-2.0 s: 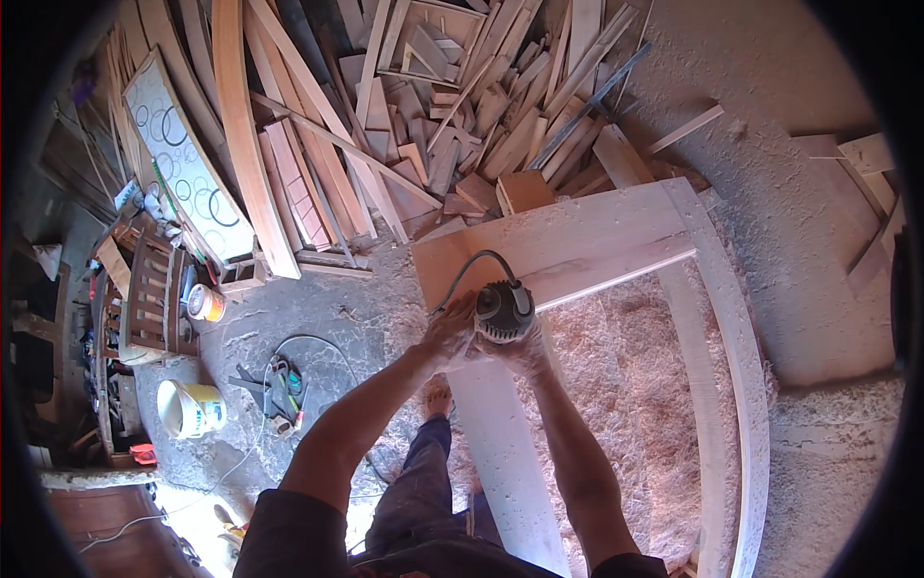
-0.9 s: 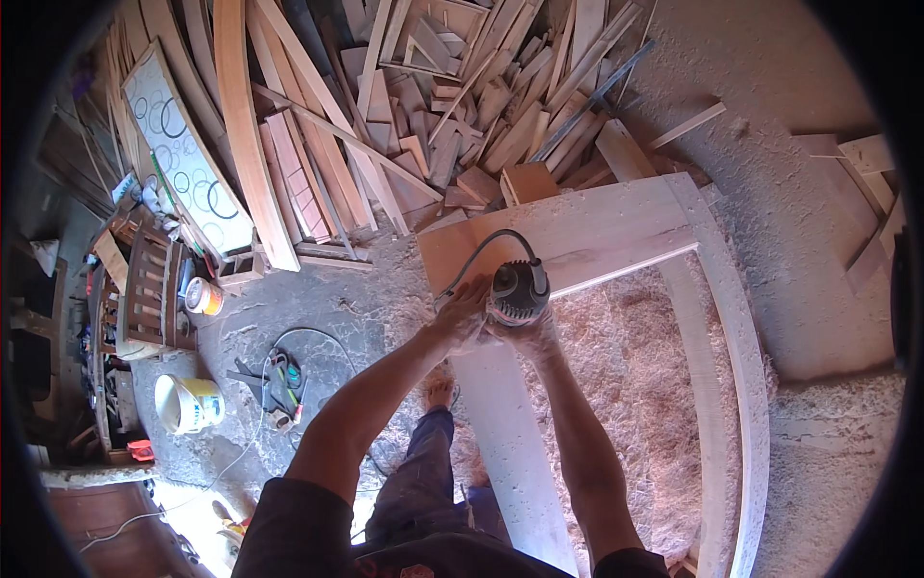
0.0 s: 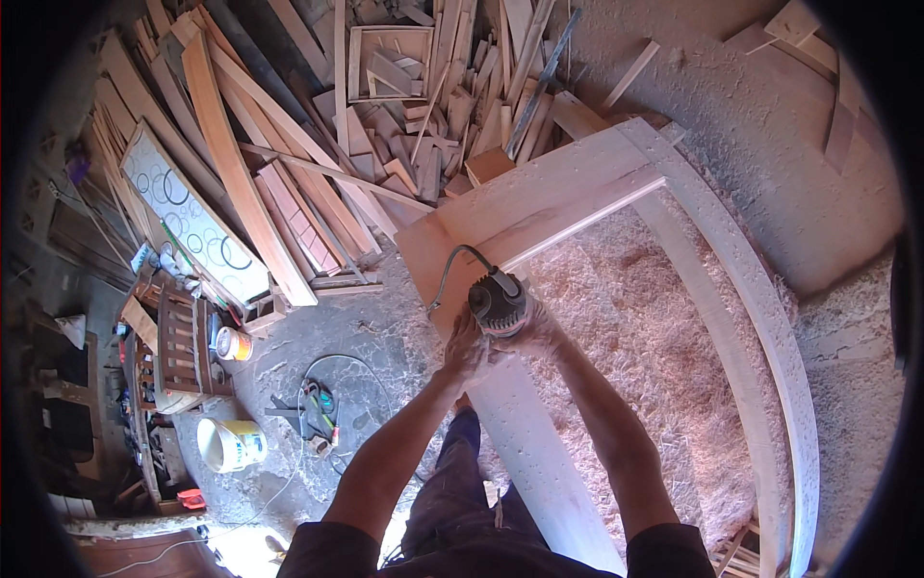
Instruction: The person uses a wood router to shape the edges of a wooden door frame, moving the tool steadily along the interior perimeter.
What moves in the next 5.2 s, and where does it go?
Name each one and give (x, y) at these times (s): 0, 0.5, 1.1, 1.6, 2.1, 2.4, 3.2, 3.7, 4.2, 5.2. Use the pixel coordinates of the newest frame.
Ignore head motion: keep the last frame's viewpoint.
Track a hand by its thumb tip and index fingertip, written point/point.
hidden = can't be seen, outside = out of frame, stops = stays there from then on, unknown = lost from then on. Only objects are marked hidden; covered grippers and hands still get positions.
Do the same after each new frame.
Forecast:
handheld corded wood router: (498, 305) (522, 367) (520, 399) (506, 355) (494, 323) (484, 308) (496, 339) (526, 405) (523, 398) (506, 360)
left hand: (500, 337)/(487, 304) (526, 392)/(518, 373) (523, 424)/(523, 396) (513, 382)/(505, 359) (499, 343)/(493, 330) (498, 355)/(489, 318) (514, 379)/(503, 346) (530, 428)/(530, 400) (523, 422)/(517, 396) (519, 398)/(509, 363)
right hand: (488, 346)/(492, 286) (519, 408)/(524, 343) (526, 434)/(529, 382) (507, 391)/(511, 335) (494, 361)/(494, 301) (486, 346)/(487, 287) (500, 378)/(500, 319) (527, 435)/(529, 383) (522, 435)/(523, 379) (508, 397)/(508, 339)

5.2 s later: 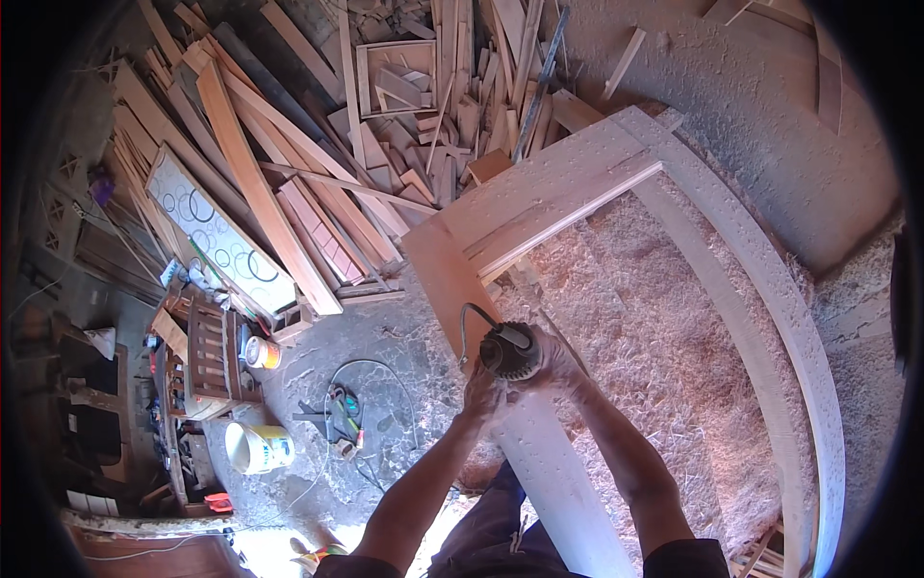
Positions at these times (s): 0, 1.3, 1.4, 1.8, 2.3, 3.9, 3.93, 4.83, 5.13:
handheld corded wood router: (510, 351) (477, 290) (474, 283) (462, 270) (457, 269) (490, 297) (493, 302) (518, 375) (532, 386)
left hand: (525, 390)/(515, 355) (497, 340)/(489, 302) (495, 335)/(487, 297) (483, 323)/(480, 288) (472, 316)/(475, 274) (500, 325)/(501, 301) (505, 334)/(504, 306) (540, 423)/(534, 385) (552, 434)/(546, 395)
right hand: (511, 387)/(509, 330) (480, 328)/(480, 271) (476, 322)/(478, 267) (460, 301)/(469, 255) (449, 289)/(471, 256) (479, 333)/(492, 272) (483, 340)/(495, 278) (527, 422)/(528, 366) (538, 435)/(540, 380)

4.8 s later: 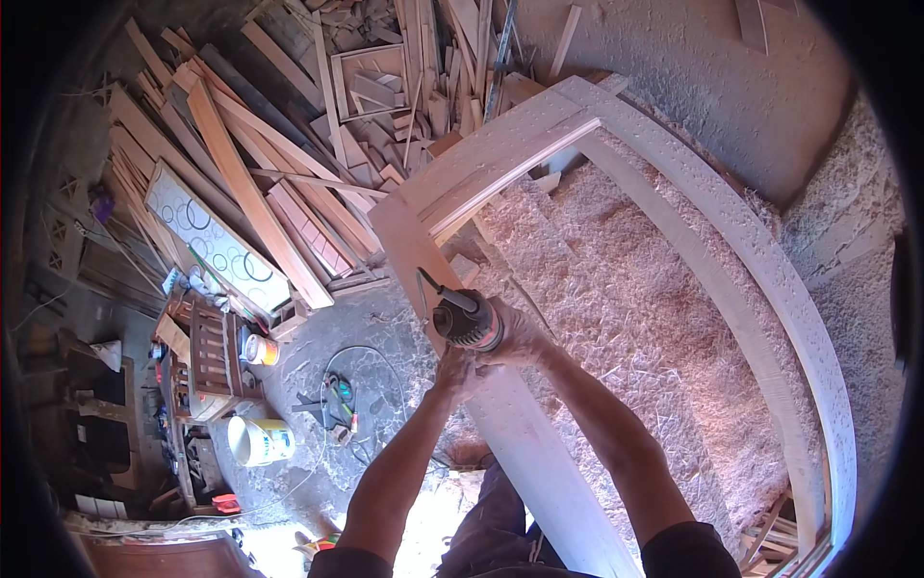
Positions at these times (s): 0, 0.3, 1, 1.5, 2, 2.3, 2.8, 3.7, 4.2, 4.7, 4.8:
handheld corded wood router: (468, 321) (480, 329) (518, 384) (565, 442) (548, 432) (535, 415) (513, 380) (484, 329) (466, 310) (516, 378) (526, 392)
left hand: (497, 371)/(488, 334) (510, 381)/(500, 342) (540, 421)/(528, 384) (561, 464)/(554, 426) (554, 462)/(552, 427) (546, 448)/(540, 411) (532, 423)/(524, 384) (514, 382)/(499, 340) (500, 364)/(490, 327) (534, 422)/(530, 382) (540, 432)/(537, 394)
right hand: (477, 362)/(473, 309) (487, 373)/(484, 319) (520, 425)/(517, 365) (557, 484)/(560, 428) (546, 472)/(546, 416) (538, 456)/(534, 395) (519, 426)/(518, 365) (492, 379)/(487, 324) (479, 360)/(476, 304) (520, 425)/(516, 361) (528, 437)/(526, 372)

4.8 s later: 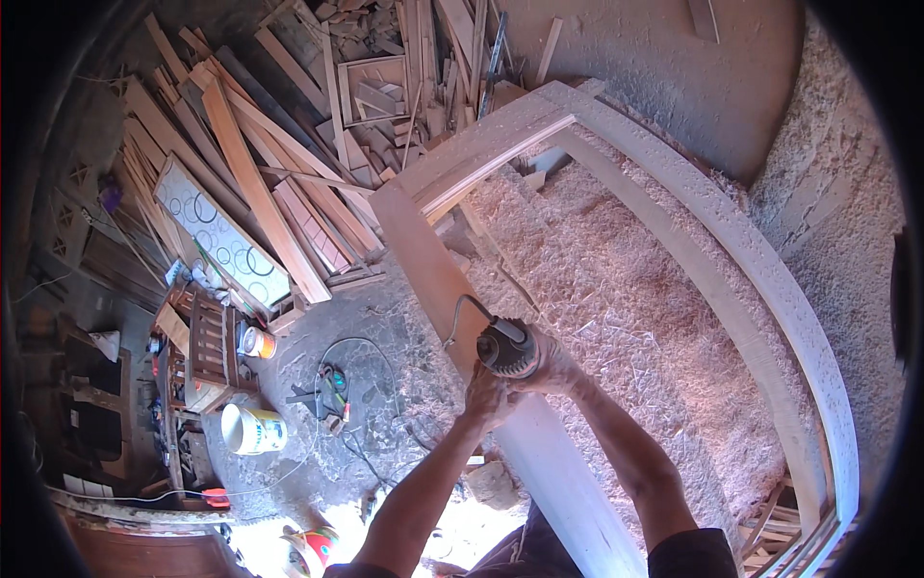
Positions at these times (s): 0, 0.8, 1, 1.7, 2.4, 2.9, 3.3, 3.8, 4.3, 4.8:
handheld corded wood router: (508, 350) (532, 394) (523, 383) (490, 341) (467, 302) (444, 267) (449, 273) (512, 344) (549, 383) (571, 435)
left hand: (523, 394)/(519, 356) (538, 427)/(535, 393) (532, 418)/(531, 383) (510, 385)/(502, 352) (489, 352)/(491, 328) (474, 322)/(471, 290) (481, 329)/(476, 298) (528, 393)/(522, 356) (559, 431)/(540, 380) (577, 471)/(567, 428)
right hand: (509, 388)/(506, 327) (525, 427)/(528, 371) (520, 418)/(519, 360) (494, 381)/(493, 322) (476, 344)/(471, 292) (453, 307)/(451, 262) (461, 317)/(460, 268) (513, 391)/(512, 334) (544, 436)/(541, 371) (573, 483)/(576, 426)

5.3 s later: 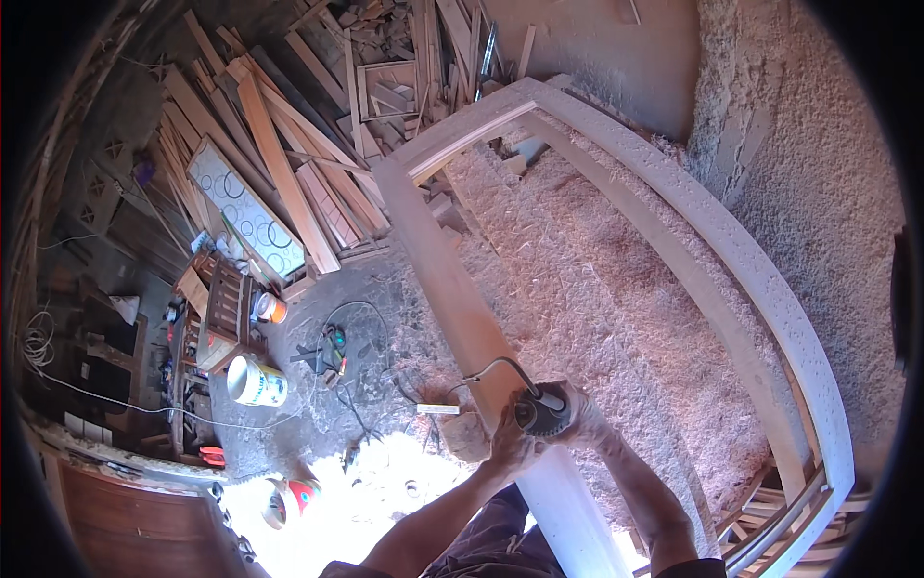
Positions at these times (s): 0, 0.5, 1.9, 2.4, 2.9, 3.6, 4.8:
handheld corded wood router: (543, 412) (527, 412) (494, 330) (482, 307) (469, 279) (488, 314) (543, 413)
left hand: (547, 441)/(539, 403) (540, 438)/(536, 404) (509, 376)/(500, 337) (501, 355)/(490, 316) (489, 331)/(474, 287) (507, 364)/(495, 321) (542, 437)/(534, 402)
right hand: (536, 441)/(539, 392) (528, 439)/(529, 390) (493, 364)/(495, 314) (481, 342)/(482, 295) (466, 315)/(465, 272) (485, 351)/(487, 300) (531, 441)/(534, 395)

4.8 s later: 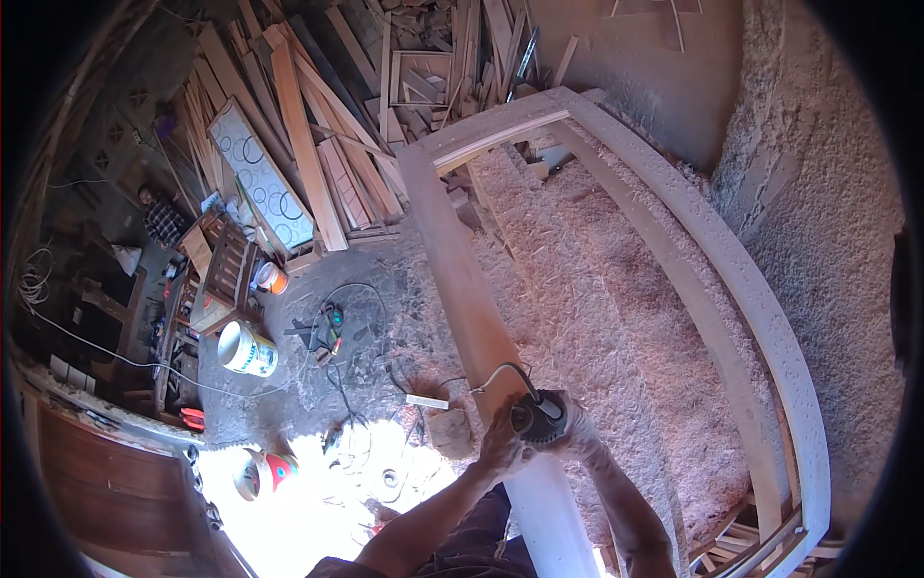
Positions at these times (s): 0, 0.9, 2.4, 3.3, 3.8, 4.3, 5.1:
handheld corded wood router: (540, 418) (524, 372) (523, 284) (515, 320) (540, 394) (558, 428) (592, 545)
left hand: (535, 442)/(532, 406) (525, 407)/(515, 365) (512, 334)/(495, 291) (517, 374)/(510, 325) (544, 444)/(542, 397) (557, 465)/(554, 421) (580, 549)/(573, 517)
right hand: (526, 444)/(535, 398) (513, 401)/(524, 351) (500, 326)/(499, 293) (501, 359)/(510, 308) (529, 438)/(539, 384) (548, 472)/(558, 412) (578, 576)/(592, 537)

